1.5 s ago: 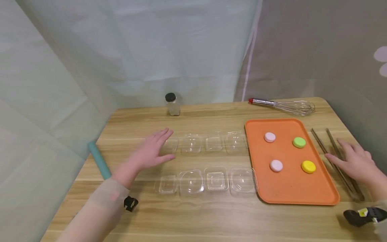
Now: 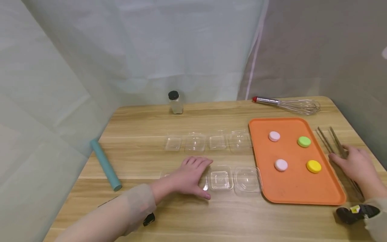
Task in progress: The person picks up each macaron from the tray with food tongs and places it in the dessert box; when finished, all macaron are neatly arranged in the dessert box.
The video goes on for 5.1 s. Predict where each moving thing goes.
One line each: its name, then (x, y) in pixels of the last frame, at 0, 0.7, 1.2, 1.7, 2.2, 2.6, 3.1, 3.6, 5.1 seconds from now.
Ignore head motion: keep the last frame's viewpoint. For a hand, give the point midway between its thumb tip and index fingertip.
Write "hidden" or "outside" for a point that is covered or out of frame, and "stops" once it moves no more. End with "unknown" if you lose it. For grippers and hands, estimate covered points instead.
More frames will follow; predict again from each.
metal food tongs: (343, 159) (346, 153) (337, 155) (330, 165) (344, 171) (346, 172) (338, 167) (319, 160) (261, 175)
yellow macaron: (314, 166) (314, 166) (314, 166) (314, 166) (314, 166) (313, 165) (306, 160) (280, 155) (227, 177)
right hand: (334, 151) (336, 147) (323, 154) (315, 166) (332, 173) (335, 174) (325, 169) (299, 161) (242, 178)

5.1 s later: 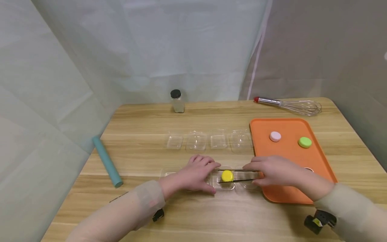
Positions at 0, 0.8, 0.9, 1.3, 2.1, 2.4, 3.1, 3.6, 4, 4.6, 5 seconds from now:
metal food tongs: (262, 175) (257, 177) (257, 177) (256, 177) (283, 162) (304, 154) (333, 154) (334, 156) (331, 157) stops
left hand: (212, 179) (212, 179) (212, 179) (212, 179) (208, 167) (201, 163) (190, 167) (189, 173) (188, 177) (174, 178) (164, 179)
right hand: (243, 178) (237, 181) (237, 180) (237, 180) (267, 161) (290, 152) (325, 154) (321, 157) (318, 159) stops

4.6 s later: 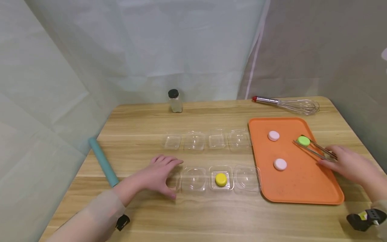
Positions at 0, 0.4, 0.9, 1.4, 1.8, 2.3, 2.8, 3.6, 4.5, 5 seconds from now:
metal food tongs: (328, 155) (329, 155) (329, 152) (298, 146) (255, 151) (214, 161) (197, 172) (198, 169) (197, 169) (203, 166)
green macaron: (304, 141) (303, 141) (301, 138) (267, 135) (218, 148) (179, 169) (165, 182) (169, 179) stops
left hand: (173, 179) (163, 181) stops
right hand: (316, 157) (316, 158) (316, 153) (283, 149) (236, 155) (196, 167) (181, 179) (182, 177) (180, 177) (188, 172)

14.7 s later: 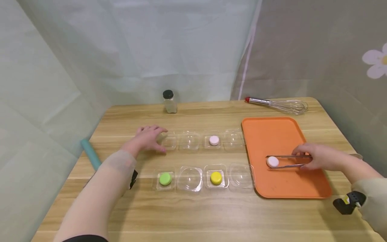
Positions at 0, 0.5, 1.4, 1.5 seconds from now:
metal food tongs: (311, 160) (310, 158) (278, 142) (273, 139)
pale pink macaron: (273, 161) (271, 160) (242, 142) (237, 139)
right hand: (291, 163) (287, 162) (259, 144) (252, 142)

